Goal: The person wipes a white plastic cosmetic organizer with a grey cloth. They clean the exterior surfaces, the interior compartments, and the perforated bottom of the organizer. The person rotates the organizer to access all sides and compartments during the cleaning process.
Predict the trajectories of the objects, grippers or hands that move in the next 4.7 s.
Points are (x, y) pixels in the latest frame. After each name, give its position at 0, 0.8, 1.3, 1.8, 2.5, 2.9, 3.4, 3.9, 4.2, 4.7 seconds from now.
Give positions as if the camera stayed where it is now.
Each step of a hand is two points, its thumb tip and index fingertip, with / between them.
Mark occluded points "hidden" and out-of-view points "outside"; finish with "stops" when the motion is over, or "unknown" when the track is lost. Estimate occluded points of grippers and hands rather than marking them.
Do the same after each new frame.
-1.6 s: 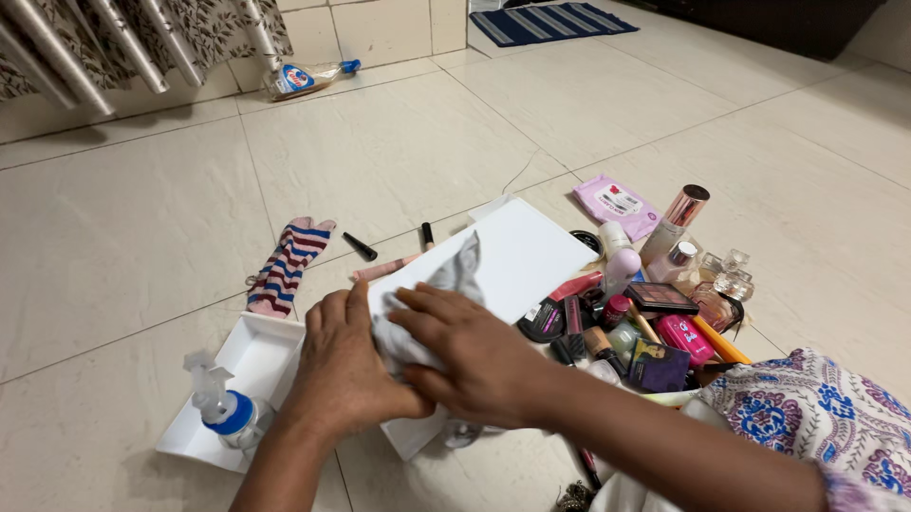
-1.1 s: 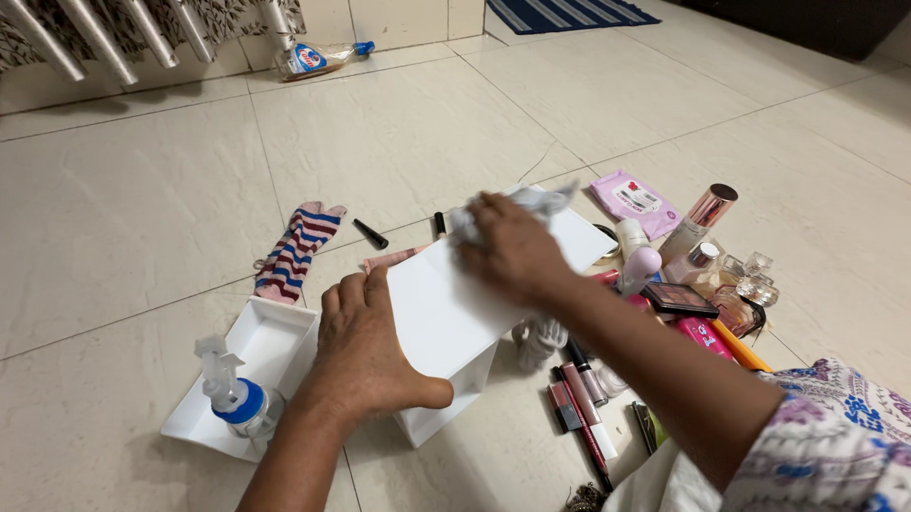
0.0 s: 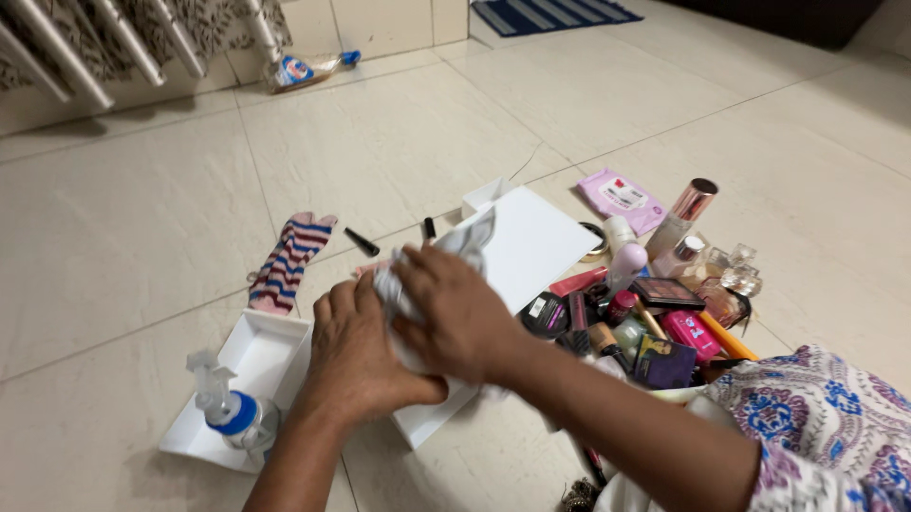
white plastic cosmetic organizer: (484, 292) (455, 291) (470, 269) (470, 278) (453, 279) (454, 277) (452, 276) (450, 266) (445, 270) (441, 267)
grey cloth: (441, 263) (551, 285) (594, 205) (471, 211) (513, 248) (502, 250) (506, 262) (503, 252) (492, 265) (499, 251)
left hand: (431, 398)/(362, 280) (497, 350)/(436, 238) (495, 315)/(417, 194) (504, 308)/(376, 203) (476, 307)/(358, 172) (474, 306)/(366, 177) (475, 312)/(369, 175) (479, 306)/(365, 170) (496, 311)/(365, 182) (480, 306)/(363, 185)
right hand: (398, 327)/(402, 263) (525, 251)/(533, 212) (562, 105)/(553, 84) (439, 194)/(426, 156) (449, 186)/(455, 155) (436, 169)/(452, 134) (431, 168)/(452, 141) (437, 163)/(449, 143) (432, 177)/(428, 124) (430, 172)/(423, 143)

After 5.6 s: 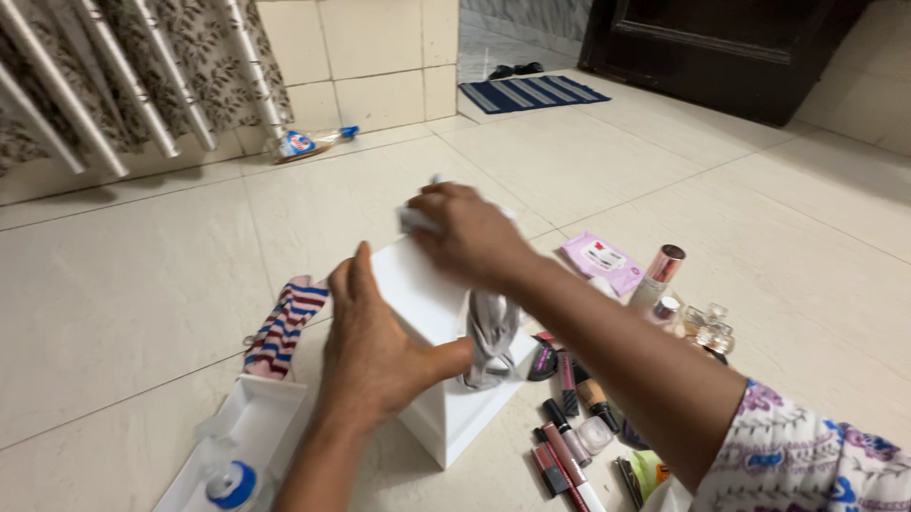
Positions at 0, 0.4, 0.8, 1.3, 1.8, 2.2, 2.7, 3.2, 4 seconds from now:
white plastic cosmetic organizer: (444, 324) (446, 320) (444, 324) (441, 326) (450, 345) (449, 338) (448, 342) (443, 329) (428, 352)
grey cloth: (484, 306) (471, 307) (483, 313) (487, 322) (446, 309) (462, 316) (431, 321) (485, 306) (447, 325)
left hand: (472, 358)/(356, 241) (465, 353)/(354, 241) (468, 355)/(357, 243) (468, 358)/(356, 243) (479, 360)/(354, 245) (478, 362)/(355, 248) (479, 363)/(358, 243) (481, 358)/(357, 245) (488, 372)/(365, 254)
right hand: (414, 237)/(412, 215) (403, 244)/(405, 207) (425, 232)/(425, 203) (411, 250)/(413, 218) (391, 285)/(388, 234) (400, 270)/(395, 222) (386, 288)/(389, 230) (426, 224)/(435, 195) (431, 299)/(422, 252)

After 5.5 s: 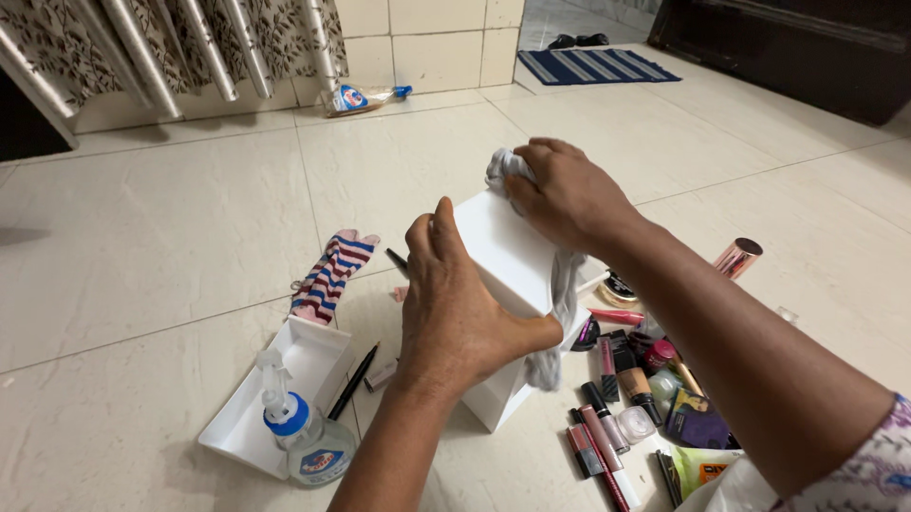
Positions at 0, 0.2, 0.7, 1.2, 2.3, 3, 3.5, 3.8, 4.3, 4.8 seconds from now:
white plastic cosmetic organizer: (505, 292) (509, 293) (516, 296) (506, 292) (508, 291) (508, 292) (507, 300) (501, 299) (505, 291) (523, 288)
grey cloth: (558, 270) (555, 282) (512, 273) (560, 272) (560, 272) (565, 323) (504, 258) (505, 271) (566, 268) (519, 264)
left hand: (552, 339)/(439, 205) (557, 341)/(438, 202) (556, 329)/(429, 200) (555, 339)/(435, 198) (543, 335)/(436, 193) (541, 335)/(430, 201) (550, 338)/(432, 193) (547, 323)/(420, 197) (543, 337)/(433, 196) (541, 321)/(429, 194)
right hand: (511, 176)/(515, 166) (484, 188)/(504, 161) (496, 287)/(496, 233) (496, 181)/(518, 157) (502, 184)/(512, 168) (524, 225)/(520, 193) (452, 220)/(461, 186) (491, 288)/(487, 237) (509, 178)/(519, 166) (502, 297)/(497, 240)

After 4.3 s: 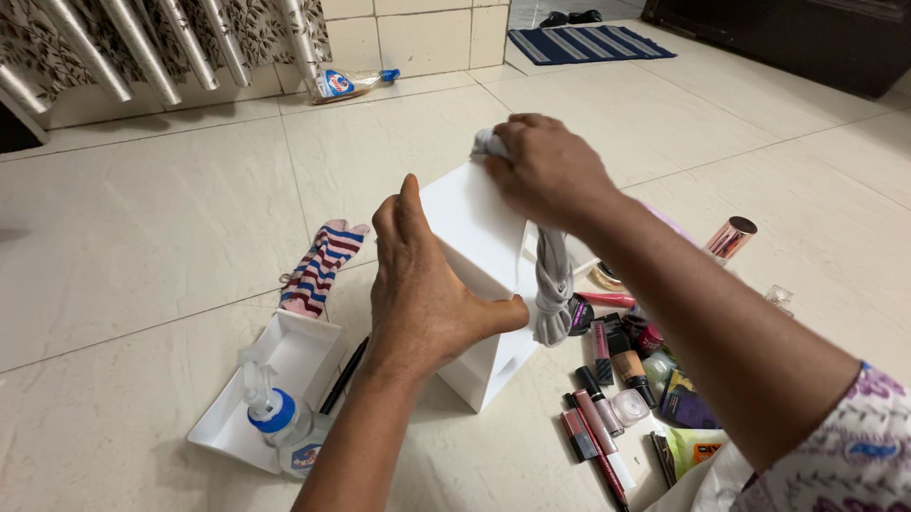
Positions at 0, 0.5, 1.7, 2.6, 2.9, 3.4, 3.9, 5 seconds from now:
white plastic cosmetic organizer: (484, 273) (503, 269) stops
grey cloth: (548, 249) (496, 244) (538, 305) (511, 274) (550, 251) (490, 232) (555, 243) (558, 246)
right hand: (487, 159)/(498, 146) (478, 279)/(473, 222) (488, 216)/(486, 179) (479, 258)/(474, 217) (491, 159)/(498, 151) (464, 270)/(458, 219) (500, 151)/(503, 143) (500, 157)/(504, 142)

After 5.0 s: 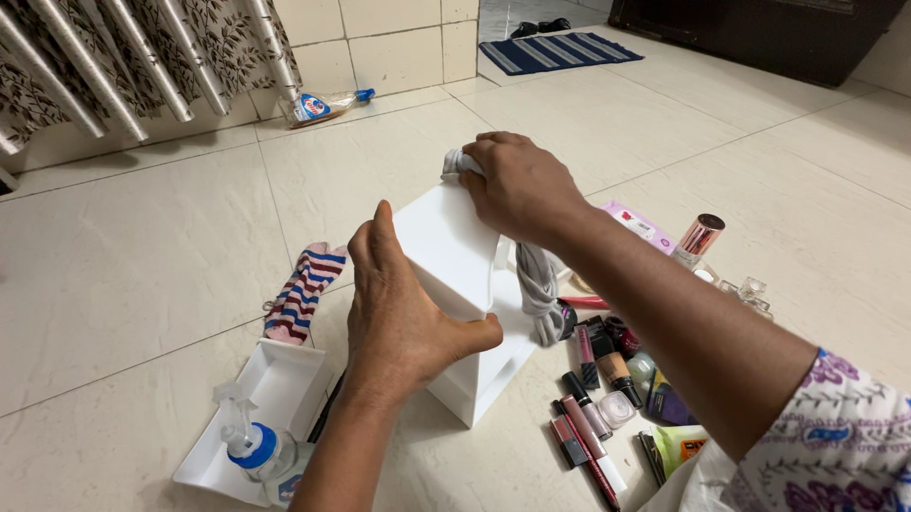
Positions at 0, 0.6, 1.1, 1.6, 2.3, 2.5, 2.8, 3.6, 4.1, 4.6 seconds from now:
white plastic cosmetic organizer: (470, 292) (469, 291) (467, 295) (467, 296) (474, 305) (474, 311) (472, 324) (465, 347) (447, 371) (475, 350)
grey cloth: (530, 259) (484, 306) (524, 266) (499, 314) (539, 277) (543, 286) (539, 298) (481, 225) (456, 285) (510, 330)
left hand: (490, 332)/(380, 203) (503, 334)/(373, 203) (489, 333)/(377, 203) (494, 335)/(374, 205) (505, 344)/(381, 200) (512, 358)/(400, 222) (517, 360)/(398, 225) (449, 325)/(402, 223) (456, 323)/(406, 266) (426, 331)/(405, 288)
right hand: (466, 174)/(470, 158) (444, 268)/(434, 225) (445, 196)/(451, 173) (445, 235)/(441, 198) (490, 190)/(490, 159) (491, 194)/(494, 158) (492, 210)/(497, 171) (459, 240)/(460, 184) (425, 297)/(413, 234) (459, 259)/(453, 226)

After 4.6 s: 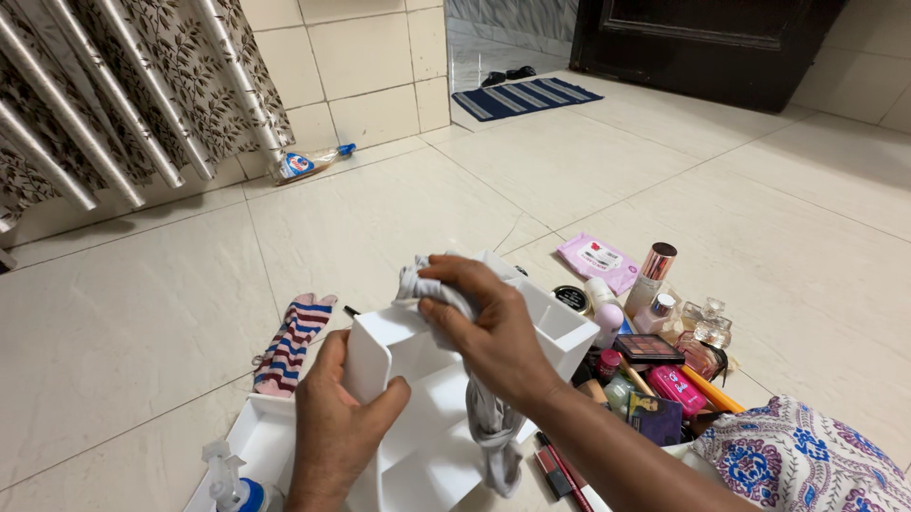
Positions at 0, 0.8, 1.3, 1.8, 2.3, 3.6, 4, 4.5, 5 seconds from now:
white plastic cosmetic organizer: (448, 391) (480, 393) (473, 395) (464, 379) (453, 380) (456, 391) (458, 390) (468, 385) (462, 382)
grey cloth: (477, 370) (393, 390) (451, 410) (406, 354) (476, 386) (466, 401) (464, 394) (419, 351) (375, 377)
left hand: (400, 377)/(379, 337) (387, 444)/(376, 414) (380, 421)/(362, 407) (385, 412)/(355, 390) (377, 409)/(366, 402) (396, 398)/(369, 405) (400, 400)/(371, 401) (417, 440)/(360, 351) (396, 456)/(376, 400)
right hand: (425, 307)/(419, 276) (377, 405)/(369, 372) (396, 375)/(390, 348) (372, 383)/(365, 354) (431, 317)/(428, 297) (414, 341)/(414, 313) (408, 356)/(405, 325) (387, 389)/(376, 354) (357, 427)/(350, 399)

